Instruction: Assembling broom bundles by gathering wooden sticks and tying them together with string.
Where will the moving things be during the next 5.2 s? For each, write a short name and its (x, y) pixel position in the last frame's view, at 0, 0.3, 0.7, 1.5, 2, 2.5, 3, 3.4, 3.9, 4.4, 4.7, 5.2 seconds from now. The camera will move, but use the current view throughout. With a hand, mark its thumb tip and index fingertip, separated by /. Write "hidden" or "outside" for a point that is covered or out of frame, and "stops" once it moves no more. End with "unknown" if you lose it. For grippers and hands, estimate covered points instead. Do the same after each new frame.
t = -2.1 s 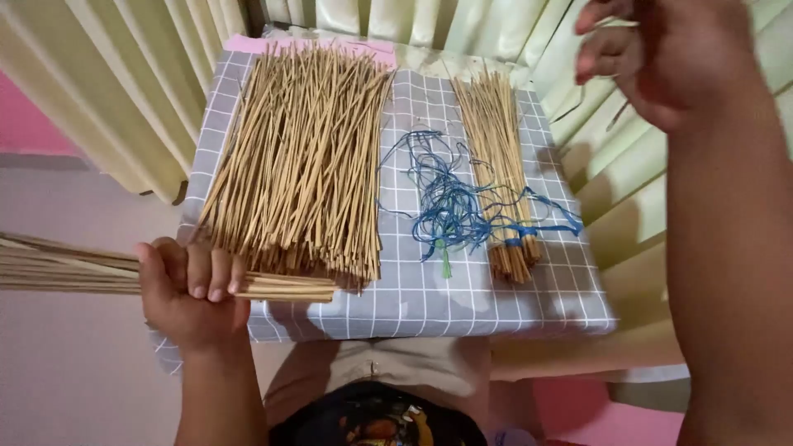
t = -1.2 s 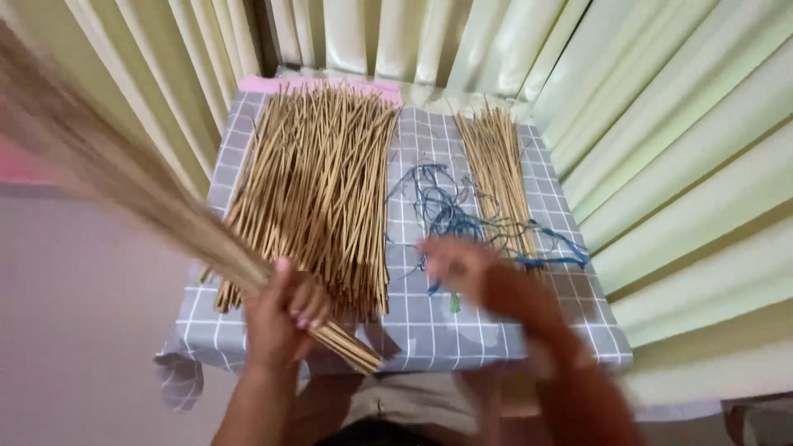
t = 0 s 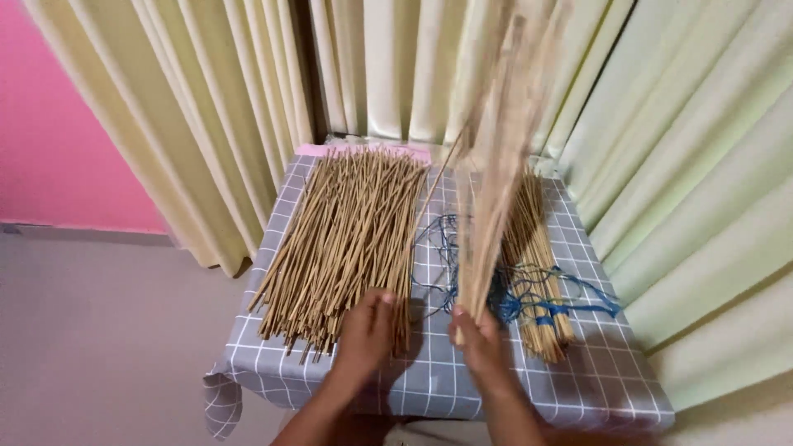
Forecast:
bunch of long wooden sticks: (498, 167) (517, 191) (515, 185) (523, 175) (522, 180) (502, 185) (484, 202) (528, 182) (539, 195) (527, 187) (522, 183) (522, 193)
thin wooden stick: (428, 204) (292, 219) (290, 230) hidden hidden hidden hidden hidden hidden hidden hidden hidden
left hand: (386, 295)/(398, 304) (265, 282)/(269, 266) (265, 306)/(272, 289) (313, 254)/(305, 259) (304, 252)/(302, 259) (384, 302)/(386, 302) (432, 326)/(421, 353) (346, 293)/(367, 287) (264, 278)/(266, 292) (293, 244)/(292, 252) (291, 240)/(288, 256) (302, 240)/(302, 233)
right hand: (459, 308)/(451, 309) (472, 306)/(466, 303) (470, 306)/(466, 301) (469, 304)/(468, 297) (468, 305)/(467, 296) (461, 316)/(459, 312) (431, 348)/(434, 320) (457, 329)/(452, 330) (476, 320)/(479, 325) (472, 318)/(472, 317) stops

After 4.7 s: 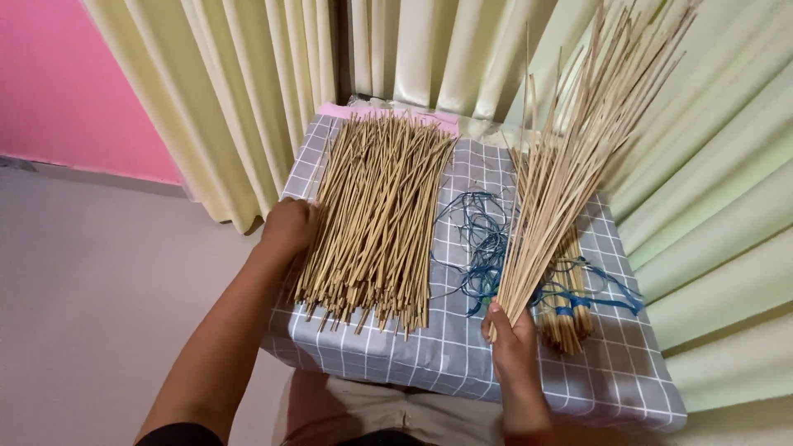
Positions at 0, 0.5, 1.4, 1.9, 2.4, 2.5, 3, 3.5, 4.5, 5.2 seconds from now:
bunch of long wooden sticks: (567, 167) (566, 178) (537, 164) (631, 191) (616, 186) (616, 186) (614, 187) (578, 179) (629, 189) (621, 180)
thin wooden stick: hidden hidden (397, 150) (297, 175) (312, 182) (311, 182) hidden hidden hidden hidden
left hand: (313, 205)/(308, 221) (328, 207)/(327, 200) (420, 289)/(429, 303) (292, 239)/(286, 235) (295, 242)/(298, 236) (292, 234)/(293, 236) (284, 255)/(294, 253) (438, 310)/(455, 295) (269, 231)/(277, 230) (290, 221)/(287, 235)
right hand: (493, 304)/(491, 301) (495, 304)/(491, 300) (459, 326)/(453, 324) (518, 310)/(522, 312) (515, 310)/(515, 309) (516, 309)/(515, 308) (514, 310)/(516, 309) (494, 320)/(481, 311) (521, 312)/(521, 312) (516, 311)/(515, 310)

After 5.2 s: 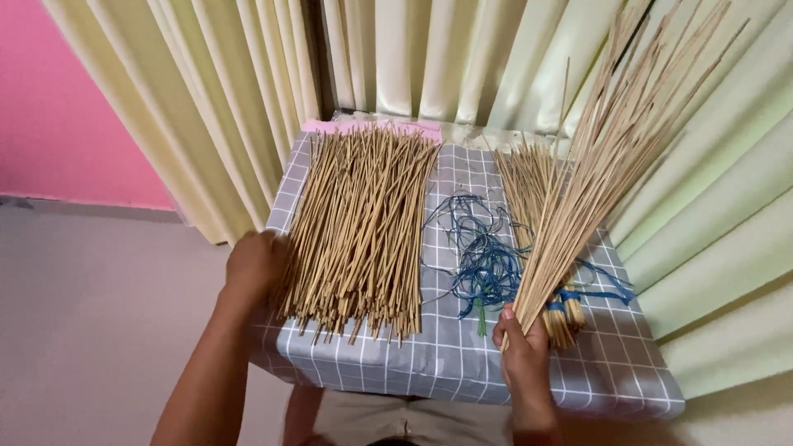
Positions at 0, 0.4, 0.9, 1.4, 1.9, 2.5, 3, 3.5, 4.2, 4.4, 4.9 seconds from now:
bunch of long wooden sticks: (597, 173) (582, 170) (582, 178) (592, 178) (537, 185) (591, 168) (579, 172) (542, 200) (607, 188) (599, 184) (590, 187)
thin wooden stick: hidden hidden hidden hidden (439, 250) (300, 194) hidden hidden hidden hidden hidden
thin wooden stick: hidden hidden hidden hidden hidden hidden hidden (468, 222) (293, 197) hidden hidden
left hand: (279, 235)/(278, 249) (299, 227)/(300, 239) (309, 226)/(294, 250) (351, 240)/(350, 247) (446, 308)/(462, 310) (282, 239)/(279, 244) (300, 246)/(301, 235) (468, 320)/(475, 319) (275, 247)/(274, 240) (272, 250)/(278, 270) (282, 252)/(282, 267)
right hand: (507, 309)/(506, 308) (505, 310)/(503, 307) (507, 310)/(504, 305) (508, 313)/(503, 308) (459, 335)/(455, 311) (511, 306)/(507, 314) (504, 309)/(500, 310) (464, 338)/(454, 339) (514, 309)/(511, 315) (511, 308)/(508, 315) (508, 313)/(505, 314)

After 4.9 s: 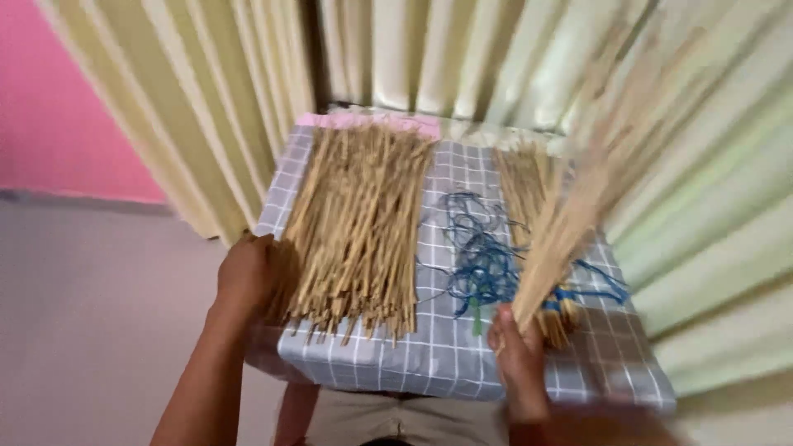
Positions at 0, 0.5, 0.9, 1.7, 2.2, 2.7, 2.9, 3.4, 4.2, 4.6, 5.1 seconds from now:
bunch of long wooden sticks: (589, 186) (542, 210) (502, 173) (544, 177) (544, 171) (542, 189) (560, 198) (539, 195) (562, 186) stops
thin wooden stick: hidden hidden (518, 193) (286, 183) hidden hidden hidden hidden hidden hidden hidden
thin wooden stick: hidden hidden hidden hidden hidden hidden hidden (573, 247) (281, 189) (299, 209) hidden
left hand: (277, 250)/(277, 265) (474, 354)/(478, 311) (449, 348)/(460, 336) (275, 236)/(275, 245) (265, 267)/(281, 274) (342, 293)/(356, 280) (487, 346)/(481, 344) (464, 331)/(472, 325) (271, 257)/(251, 231) (265, 269)/(274, 261) (265, 259)/(264, 271)
right hand: (505, 312)/(501, 312) (482, 329)/(469, 327) (456, 319)/(446, 314) (492, 311)/(480, 302) (492, 307)/(480, 300) (492, 310)/(491, 289) (502, 309)/(490, 304) (488, 312)/(480, 313) (497, 310)/(485, 309) stops

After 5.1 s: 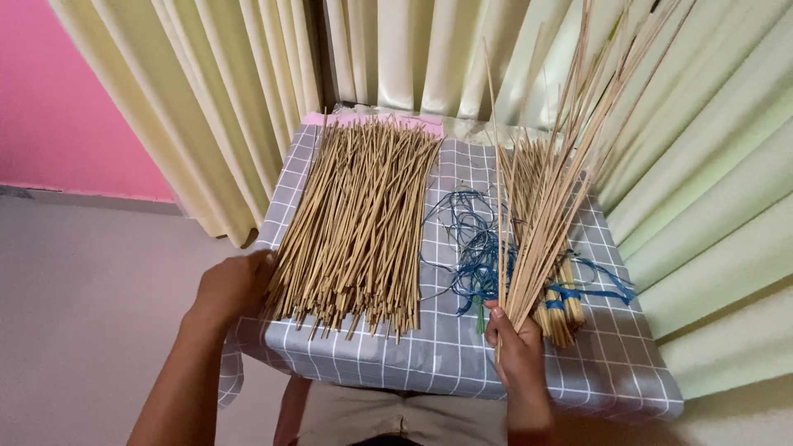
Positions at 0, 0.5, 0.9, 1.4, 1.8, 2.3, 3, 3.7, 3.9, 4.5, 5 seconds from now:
bunch of long wooden sticks: (560, 186) (564, 183) (574, 191) (510, 189) (576, 190) (610, 190) (612, 183) (617, 184) (606, 187) (513, 201) (598, 191)
thin wooden stick: hidden hidden hidden (408, 174) (315, 163) (291, 185) (296, 201) hidden hidden hidden hidden
thin wooden stick: hidden hidden hidden hidden hidden hidden hidden hidden hidden (476, 213) (286, 131)
left hand: (269, 256)/(269, 268) (311, 214)/(297, 237) (320, 231)/(321, 228) (444, 325)/(439, 350) (304, 243)/(328, 246) (278, 229)/(281, 245) (279, 237)/(281, 247) (300, 225)/(295, 246) (284, 221)/(281, 250) (451, 330)/(459, 324) (272, 226)/(276, 222)
right hand: (497, 309)/(487, 305) (498, 308)/(487, 305) (496, 311)/(487, 303) (446, 345)/(445, 369) (505, 314)/(491, 317) (521, 309)/(509, 315) (521, 311)/(511, 316) (524, 309)/(511, 315) (529, 310)/(518, 300) (454, 343)/(445, 356) (527, 308)/(515, 311)

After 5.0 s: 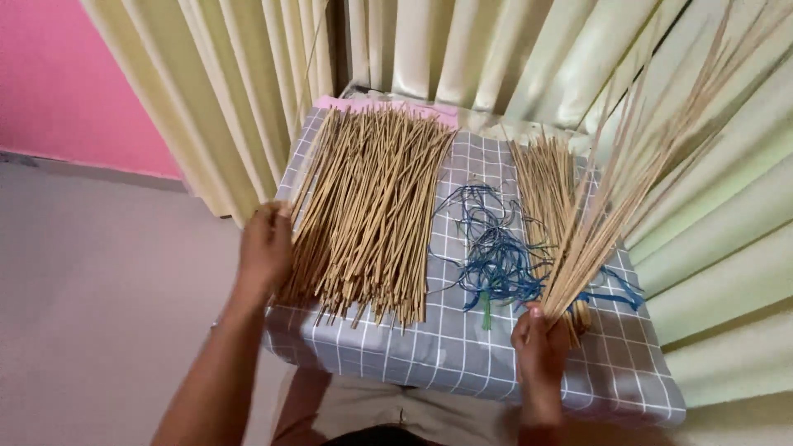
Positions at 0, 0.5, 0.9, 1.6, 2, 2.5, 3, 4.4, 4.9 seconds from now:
bunch of long wooden sticks: (619, 192) (606, 189) (601, 190) (606, 209) (572, 205) (567, 195) (599, 194) (543, 183) (576, 195)
left hand: (284, 208)/(289, 205) (285, 232)/(286, 248) (287, 212)/(280, 238) (418, 299)/(428, 298) (469, 336)/(478, 322) (393, 277)/(403, 289) (319, 232)/(312, 256) (447, 312)/(451, 323) (324, 243)/(317, 261)
right hand: (537, 306)/(524, 309) (535, 304)/(520, 307) (529, 302)/(516, 304) (533, 307)/(513, 321) (481, 315)/(479, 300) (506, 296)/(498, 293) (531, 297)/(523, 297) (474, 301)/(462, 295) (517, 299)/(507, 295)

